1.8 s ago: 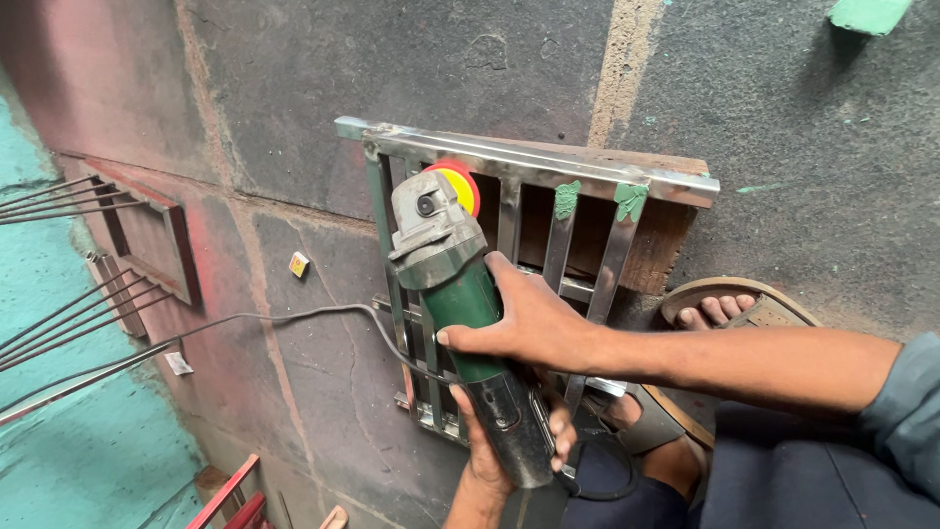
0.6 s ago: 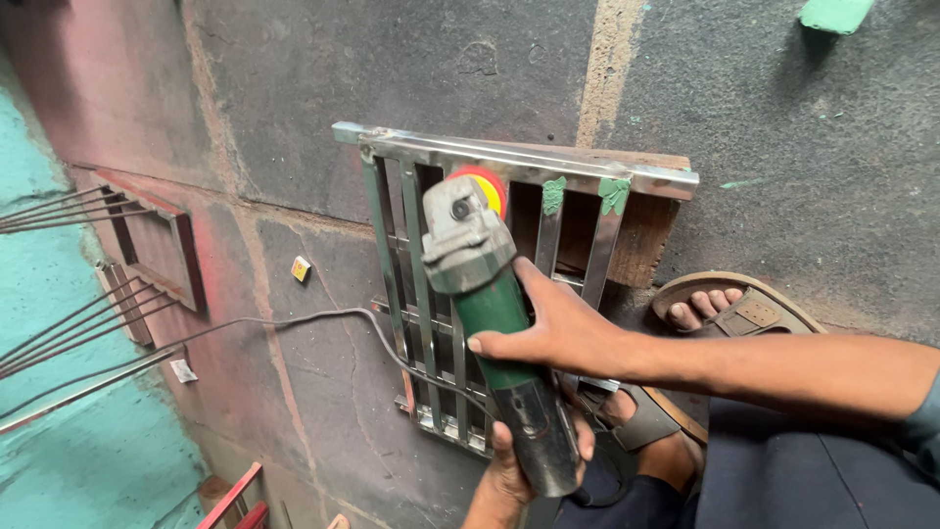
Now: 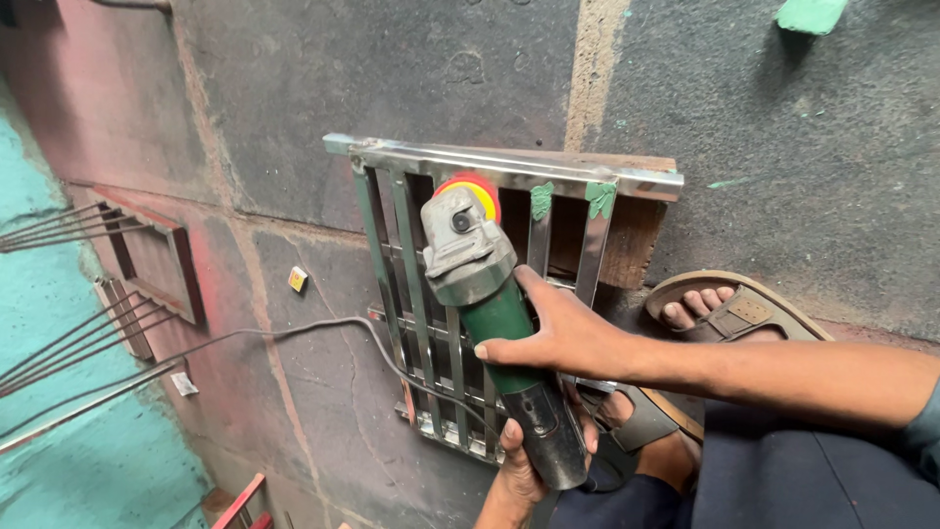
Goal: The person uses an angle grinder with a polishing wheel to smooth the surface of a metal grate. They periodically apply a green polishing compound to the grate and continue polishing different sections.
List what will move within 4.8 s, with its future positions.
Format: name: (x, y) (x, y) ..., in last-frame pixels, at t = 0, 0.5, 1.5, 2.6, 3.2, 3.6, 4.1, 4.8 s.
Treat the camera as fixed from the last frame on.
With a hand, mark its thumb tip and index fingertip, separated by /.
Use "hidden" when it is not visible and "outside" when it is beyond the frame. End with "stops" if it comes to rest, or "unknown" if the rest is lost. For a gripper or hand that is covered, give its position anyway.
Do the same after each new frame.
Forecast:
green angle grinder with red polishing wheel: (496, 320) (496, 323) (465, 302) (380, 334) (403, 348) (419, 354) (425, 357) (442, 361)
green polishing compound block: (811, 15) (811, 15) (811, 15) (748, 13) (586, 159) (464, 237) (487, 212) (497, 201)
left hand: (504, 427)/(575, 397) (502, 429)/(577, 401) (477, 403)/(553, 364) (431, 364)/(384, 374) (449, 367)/(400, 387) (456, 371)/(407, 391) (455, 373)/(408, 391) (464, 369)/(420, 386)
right hand: (485, 353)/(498, 285) (484, 357)/(498, 291) (456, 334)/(477, 271) (785, 56)/outside (698, 173)/(681, 111) (560, 231)/(520, 189) (565, 215)/(537, 183) (570, 211)/(523, 184)

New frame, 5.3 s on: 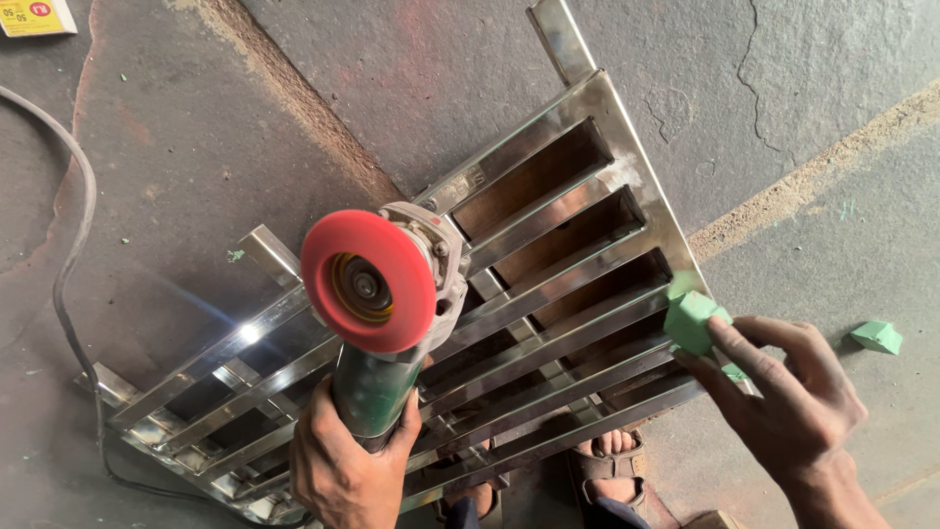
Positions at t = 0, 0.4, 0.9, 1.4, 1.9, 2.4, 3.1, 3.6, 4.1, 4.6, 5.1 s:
green polishing compound block: (696, 323) (729, 324) (728, 312) (707, 314) (715, 295) (734, 306) (734, 311) (699, 299) (696, 236) (673, 247) (679, 246)
right hand: (697, 357)/(723, 325) (716, 359)/(755, 326) (717, 351)/(752, 321) (706, 346)/(737, 315) (710, 335)/(739, 302) (722, 342)/(761, 314) (724, 337)/(753, 308) (710, 336)/(732, 304) (700, 271)/(734, 226) (688, 283)/(705, 246) (692, 283)/(715, 247)

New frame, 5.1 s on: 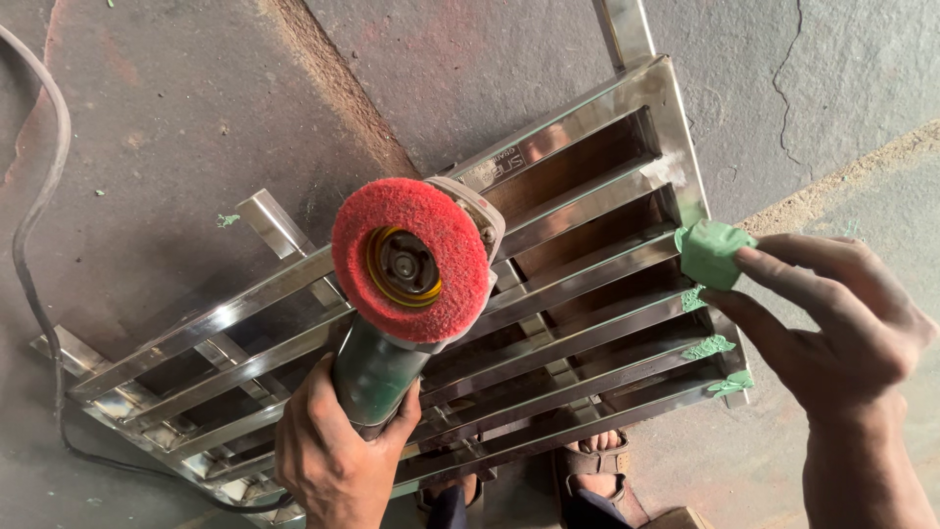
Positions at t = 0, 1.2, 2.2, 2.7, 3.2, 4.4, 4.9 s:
green angle grinder with red polishing wheel: (389, 345) (393, 345) (388, 338) (394, 323) (399, 328) (405, 315) (407, 316)
green polishing compound block: (715, 254) (741, 239) (744, 266) (801, 264) (818, 324) (771, 341) (817, 288)
left hand: (410, 371)/(326, 355) (411, 371)/(329, 355) (410, 368)/(327, 349) (410, 368)/(324, 353) (409, 374)/(325, 375) (413, 361)/(324, 364) (415, 359)/(324, 364)
right hand: (717, 292)/(753, 260) (723, 280)/(766, 251) (740, 296)/(789, 251) (793, 266)/(823, 233) (770, 274)/(810, 248) (743, 264)/(784, 242) (820, 257)/(816, 240)

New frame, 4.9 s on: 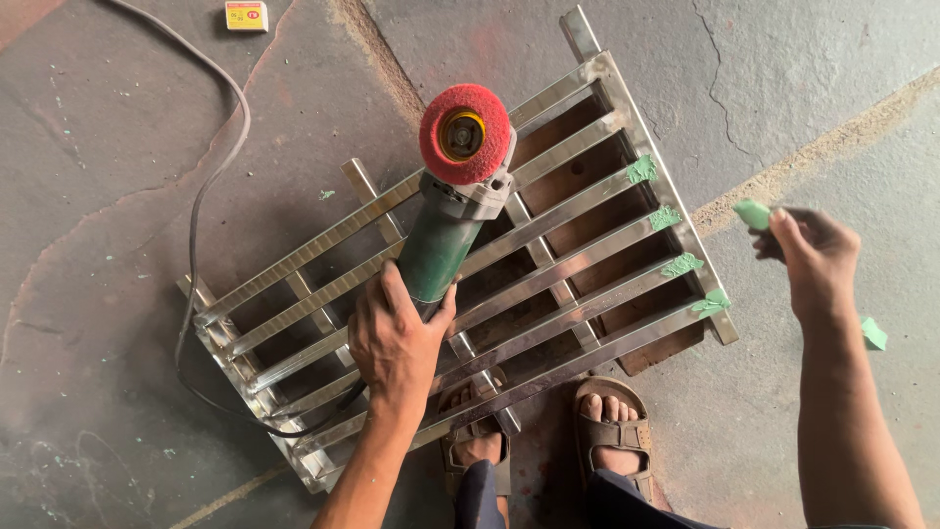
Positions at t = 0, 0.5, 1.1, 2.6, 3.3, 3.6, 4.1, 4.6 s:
green angle grinder with red polishing wheel: (444, 235) (436, 232) (440, 218) (587, 299) (618, 285) (621, 297) (535, 262) (554, 271)
green polishing compound block: (754, 215) (655, 257) stops
left hand: (450, 281)/(389, 259) (445, 281)/(386, 257) (446, 278)/(392, 247) (563, 407)/(551, 315) (577, 418)/(571, 340) (567, 425)/(573, 358) (521, 377)/(513, 342) (557, 367)/(534, 344)
right hand: (773, 217)/(770, 211) (778, 275)/(784, 263) (692, 329)/(713, 327) (665, 352)/(594, 227) (794, 417)/(641, 340) (680, 367)/(608, 291) (536, 309)/(540, 268) (550, 290)/(541, 265)

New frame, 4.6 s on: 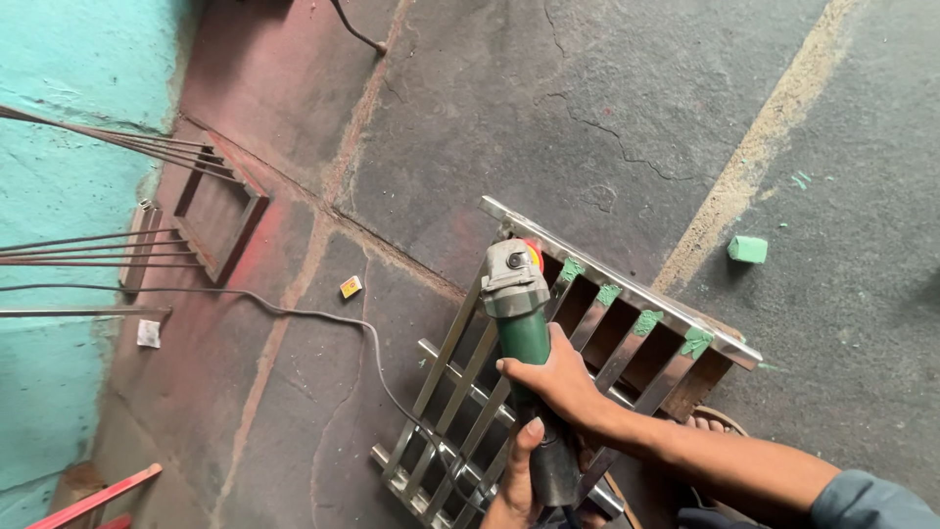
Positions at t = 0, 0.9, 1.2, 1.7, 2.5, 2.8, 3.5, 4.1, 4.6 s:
left hand: (534, 423)/(570, 406) (516, 412)/(551, 420) (518, 413)/(549, 418) (517, 415)/(546, 418) (524, 414)/(553, 413) (523, 419)/(552, 420) (520, 418)/(554, 429) (530, 417)/(552, 410) (506, 416)/(546, 421)
right hand: (504, 365)/(530, 342) (496, 347)/(516, 332) (502, 344)/(523, 328) (492, 349)/(517, 336) (502, 347)/(524, 332) (494, 352)/(519, 335) (497, 349)/(521, 334) (506, 349)/(527, 334) (490, 343)/(520, 332)

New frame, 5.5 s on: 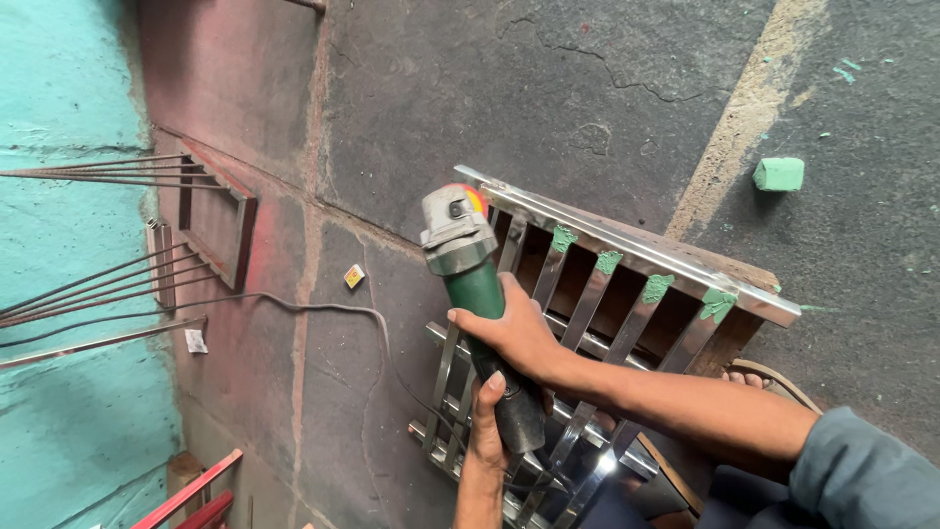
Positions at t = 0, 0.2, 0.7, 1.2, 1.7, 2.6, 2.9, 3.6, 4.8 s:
green angle grinder with red polishing wheel: (477, 297) (483, 293) (477, 297) (481, 294) (476, 298) (469, 294) (469, 290) (478, 270) (489, 289)
left hand: (497, 376)/(533, 363) (501, 378)/(534, 359) (497, 376)/(534, 355) (503, 375)/(531, 352) (496, 374)/(532, 356) (490, 369)/(530, 350) (487, 368)/(527, 347) (490, 354)/(527, 338) (504, 372)/(538, 351)
right hand: (455, 316)/(481, 291) (461, 317)/(488, 290) (456, 317)/(488, 287) (461, 314)/(485, 285) (454, 318)/(484, 288) (450, 314)/(482, 283) (448, 311)/(482, 282) (453, 292)/(487, 263) (466, 310)/(497, 282)

